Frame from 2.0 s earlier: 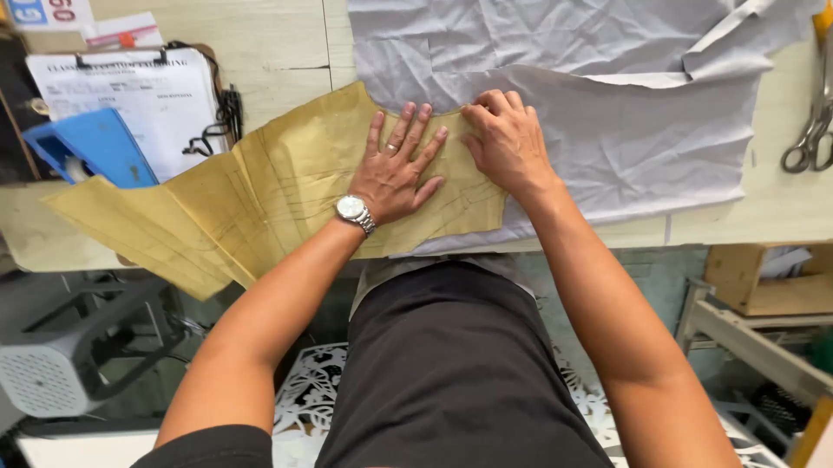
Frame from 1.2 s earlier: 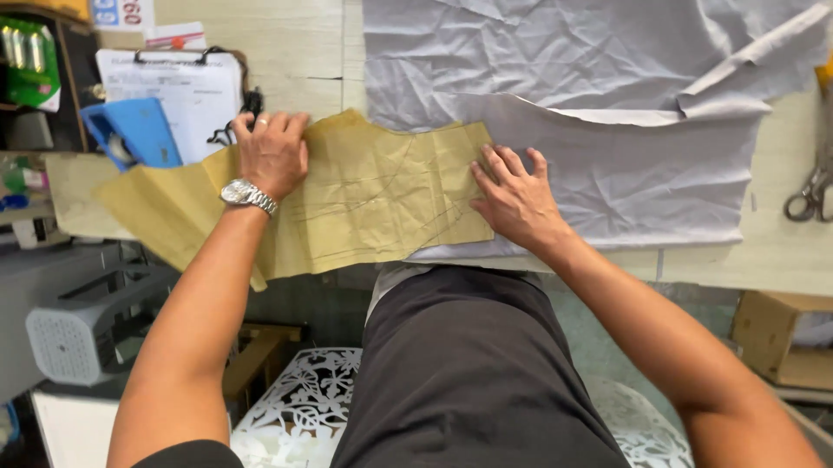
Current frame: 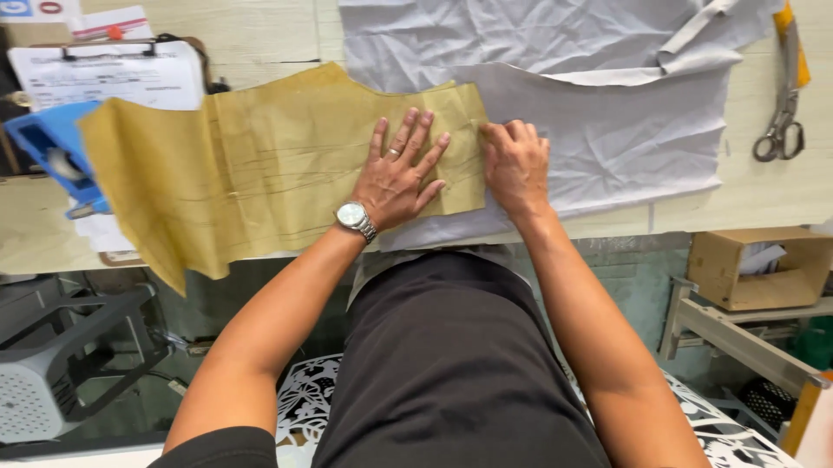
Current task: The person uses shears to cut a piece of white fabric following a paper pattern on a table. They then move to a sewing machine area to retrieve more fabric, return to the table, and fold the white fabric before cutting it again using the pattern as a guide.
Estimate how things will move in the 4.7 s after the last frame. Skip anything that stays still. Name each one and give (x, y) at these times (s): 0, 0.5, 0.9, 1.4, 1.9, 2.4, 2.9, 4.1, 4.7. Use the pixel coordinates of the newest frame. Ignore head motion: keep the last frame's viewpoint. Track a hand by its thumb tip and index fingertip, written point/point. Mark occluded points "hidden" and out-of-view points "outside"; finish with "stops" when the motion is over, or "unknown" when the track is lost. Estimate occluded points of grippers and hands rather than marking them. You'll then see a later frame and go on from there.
yellow-brown paper pattern: (280, 172) (302, 185) stops
metal tailor's shears: (785, 104) (772, 108) (749, 160) (621, 232) (456, 245) (481, 229) (532, 300) (519, 249) (518, 217)
left hand: (447, 183)/(451, 135) (438, 185)/(435, 129) (443, 183)/(439, 128) (441, 188)/(437, 137) (434, 210)/(442, 158) (464, 194)/(467, 164) (461, 205)/(480, 171) (466, 213)/(483, 171) (466, 217)/(483, 170)
right hand: (488, 144)/(481, 131) (749, 144)/(762, 124) (722, 142)/(721, 129) (594, 264)/(590, 265) (444, 283)/(473, 293) (468, 264)/(494, 275) (524, 337)/(529, 337) (501, 286)/(524, 293) (505, 259)/(518, 266)

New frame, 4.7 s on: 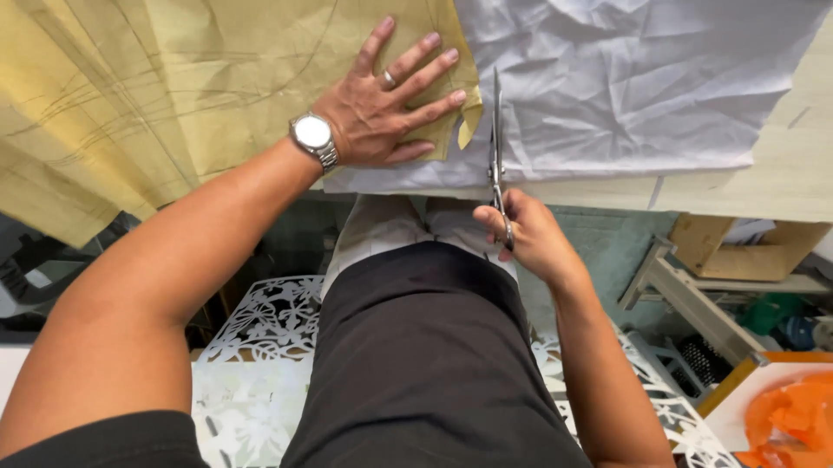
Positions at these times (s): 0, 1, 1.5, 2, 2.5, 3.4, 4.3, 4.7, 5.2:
metal tailor's shears: (496, 169) (508, 94) (555, 73) outside outside outside (510, 145) (458, 141) (454, 141)
left hand: (437, 155)/(468, 94) (440, 147)/(473, 93) (442, 148)/(477, 96) (443, 154)/(475, 90) (446, 156)/(479, 91) (444, 148)/(478, 97) (434, 146)/(458, 85) (430, 119)/(433, 94) (377, 117)/(396, 65)
right hand: (476, 211)/(491, 220) (486, 140)/(507, 160) (566, 127)/(577, 131) (615, 21)/outside (605, 5)/outside (500, 16)/outside (498, 187)/(513, 197) (438, 179)/(464, 196) (428, 182)/(456, 198)

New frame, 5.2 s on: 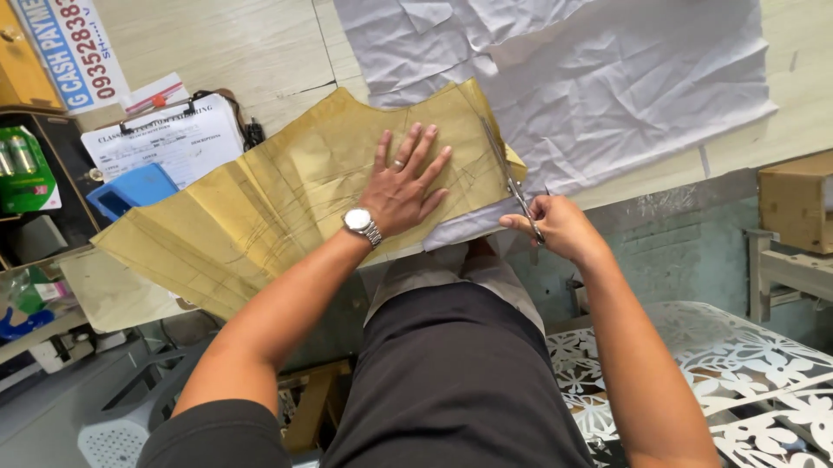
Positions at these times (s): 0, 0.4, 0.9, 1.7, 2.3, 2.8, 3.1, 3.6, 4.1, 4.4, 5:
yellow-brown paper pattern: (310, 195) (310, 195) (310, 195) (310, 195) (310, 195) (310, 195) (310, 195) (321, 200) (291, 215) stops
metal tailor's shears: (512, 186) (508, 184) (515, 184) (511, 182) (544, 203) (593, 135) (588, 130) (596, 133) (595, 131) (592, 134) (579, 144)
left hand: (448, 188)/(453, 148) (445, 189)/(449, 147) (438, 202)/(450, 150) (433, 202)/(443, 153) (431, 206)/(444, 152) (427, 204)/(439, 154) (426, 208)/(437, 153) (430, 208)/(438, 152) (436, 209)/(447, 147) (452, 196)/(455, 135) (438, 168)/(453, 122)
right hand: (503, 222)/(530, 230) (495, 221)/(523, 230) (504, 220)/(526, 230) (499, 220)/(520, 229) (528, 234)/(542, 243) (569, 174)/(607, 178) (573, 172)/(607, 176) (584, 180)/(618, 174) (589, 186)/(616, 174) (596, 183)/(605, 176) (584, 188)/(594, 177)

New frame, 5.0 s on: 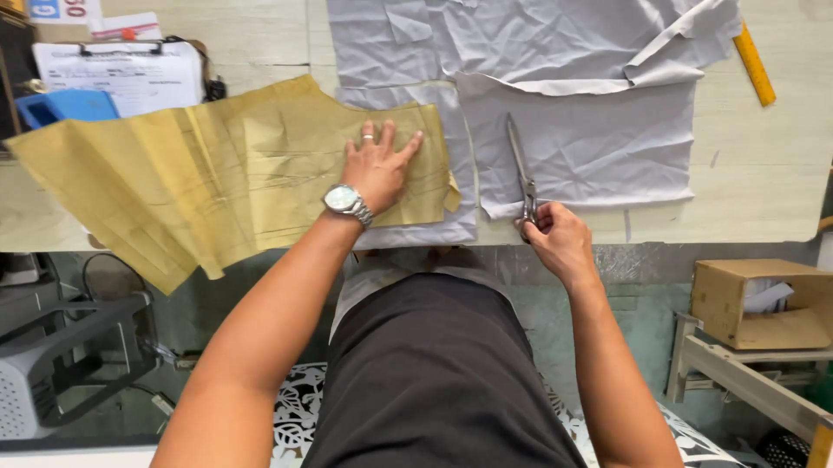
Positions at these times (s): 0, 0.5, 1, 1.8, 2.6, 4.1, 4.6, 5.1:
yellow-brown paper pattern: (237, 175) (237, 175) (237, 175) (237, 175) (237, 175) (237, 175) (225, 275) (66, 355)
metal tailor's shears: (527, 186) (522, 189) (516, 186) (711, 160) hidden hidden hidden hidden
large pale grey-white fabric: (547, 72) (547, 72) (547, 72) (535, 43) hidden hidden hidden hidden
left hand: (393, 175)/(417, 137) (382, 177)/(415, 127) (385, 175)/(412, 125) (400, 19)/outside unknown
right hand: (523, 227)/(535, 220) (536, 227)/(545, 221) (533, 217)/(540, 213) (674, 185)/(699, 178) (446, 130)/(450, 118) unknown

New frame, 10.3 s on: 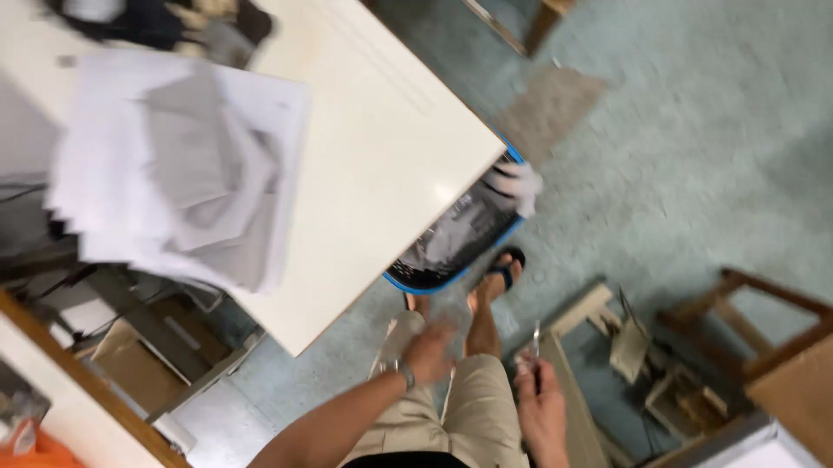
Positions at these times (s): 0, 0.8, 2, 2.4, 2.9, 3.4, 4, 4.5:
metal tailor's shears: (535, 358) (364, 191) (346, 174) (346, 174) (337, 193) (366, 168) (378, 158) (330, 174)
left hand: (452, 357)/(454, 325) (406, 393)/(407, 367) (513, 242)/(506, 240) (413, 193)/(402, 196) (358, 170)/(364, 209) (375, 154)/(382, 176) (364, 141)/(375, 130) (313, 148)/(331, 132)
right hand: (521, 366)/(521, 354) (357, 203)/(331, 203) (438, 122)/(432, 120) (404, 82)/(410, 88) outside outside (396, 75)/(409, 78) (409, 188)/(383, 153)

